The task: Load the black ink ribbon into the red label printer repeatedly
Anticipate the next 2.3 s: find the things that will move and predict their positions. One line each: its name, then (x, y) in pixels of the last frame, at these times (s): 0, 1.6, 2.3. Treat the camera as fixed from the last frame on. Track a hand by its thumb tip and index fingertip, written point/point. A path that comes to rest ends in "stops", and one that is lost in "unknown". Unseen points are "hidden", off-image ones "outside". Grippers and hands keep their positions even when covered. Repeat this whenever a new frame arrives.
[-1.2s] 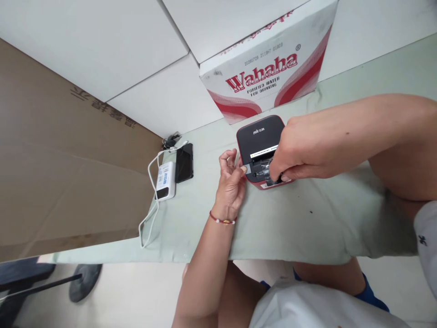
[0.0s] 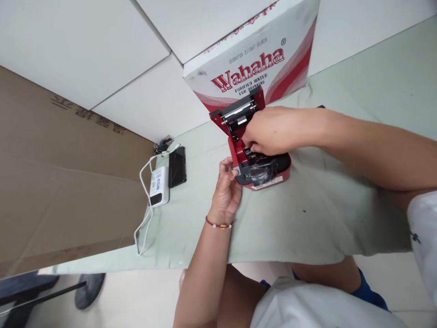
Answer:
black ink ribbon roll: (255, 156) (302, 162) (302, 162)
black ink ribbon roll: hidden (308, 124) (255, 149)
right hand: (255, 148)/(257, 148) (287, 72)/(314, 102) (253, 147)/(252, 143)

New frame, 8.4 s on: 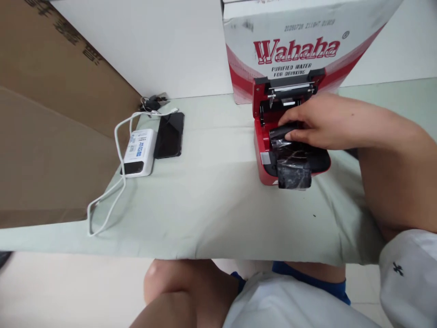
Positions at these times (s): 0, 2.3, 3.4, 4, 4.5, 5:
black ink ribbon roll: hidden (295, 163) hidden (287, 146) (306, 120) (315, 183)

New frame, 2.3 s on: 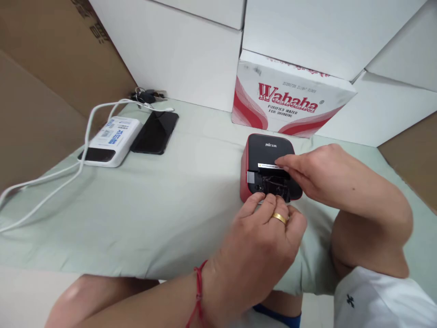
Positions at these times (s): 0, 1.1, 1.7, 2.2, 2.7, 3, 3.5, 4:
black ink ribbon roll: hidden (308, 173) (308, 173) (308, 173) (308, 173) (306, 166) (272, 155) (268, 168)
black ink ribbon roll: (274, 187) hidden (269, 171) (289, 153) (288, 207) stops
left hand: (289, 220)/(291, 213) (255, 175)/(239, 143) (256, 175)/(249, 152) stops

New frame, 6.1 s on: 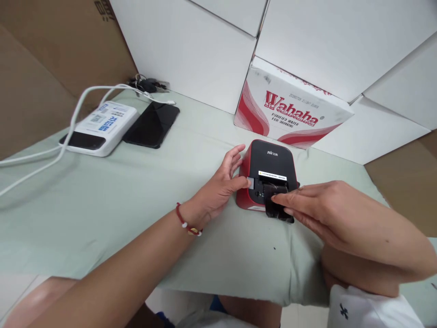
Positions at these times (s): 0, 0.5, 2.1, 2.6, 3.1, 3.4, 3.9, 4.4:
black ink ribbon roll: (277, 200) (272, 178) (308, 219) stops
black ink ribbon roll: hidden hidden (301, 192) (275, 176) (268, 177) (274, 189) stops
left hand: (254, 182)/(245, 146) (254, 182)/(248, 158) (254, 182)/(247, 162) (254, 182)/(247, 162) (254, 182)/(247, 163) (254, 181)/(247, 163) (248, 176)/(248, 151) (253, 181)/(254, 157)
right hand: (291, 205)/(275, 210) (276, 165)/(266, 164) (306, 193)/(298, 185) (286, 175)/(273, 167) (279, 163)/(270, 163) (288, 145)/(288, 123) (291, 174)/(279, 174) unknown

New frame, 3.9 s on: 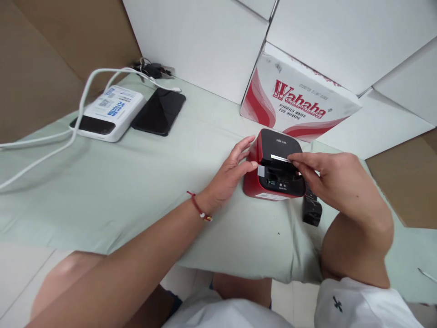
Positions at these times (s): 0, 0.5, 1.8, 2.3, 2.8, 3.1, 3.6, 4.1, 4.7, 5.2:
black ink ribbon roll: (312, 208) (312, 208) (312, 208) (312, 208) (311, 184) (358, 208) (284, 160) (280, 160) (286, 181) (286, 181)
black ink ribbon roll: (282, 178) (282, 178) (279, 160) (312, 178) (307, 191) stops
left hand: (258, 164)/(257, 141) (263, 169)/(263, 146) (261, 171)/(254, 154) (260, 171)/(255, 154) (260, 170)/(254, 154) (260, 171)/(254, 154) (260, 170)/(254, 154) (260, 170)/(254, 155) (260, 170)/(254, 154) (259, 162)/(265, 142)

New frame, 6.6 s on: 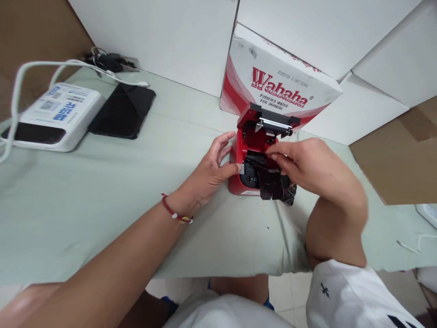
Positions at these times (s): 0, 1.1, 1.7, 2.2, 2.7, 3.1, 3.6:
black ink ribbon roll: (263, 164) (301, 153) (290, 186) (290, 186) hidden hidden hidden
black ink ribbon roll: (290, 192) (290, 192) (288, 161) (292, 162) (254, 158) (263, 172) (267, 177)
left hand: (246, 167)/(236, 135) (247, 166)/(238, 144) (246, 167)/(238, 144) (245, 166)/(238, 145) (245, 166)/(238, 145) (243, 165)/(240, 146) (256, 181)/(263, 176)
right hand: (277, 158)/(265, 160) (310, 148)/(301, 143) (293, 174)/(283, 169) (297, 163)/(287, 150) (258, 157)/(248, 148) unknown

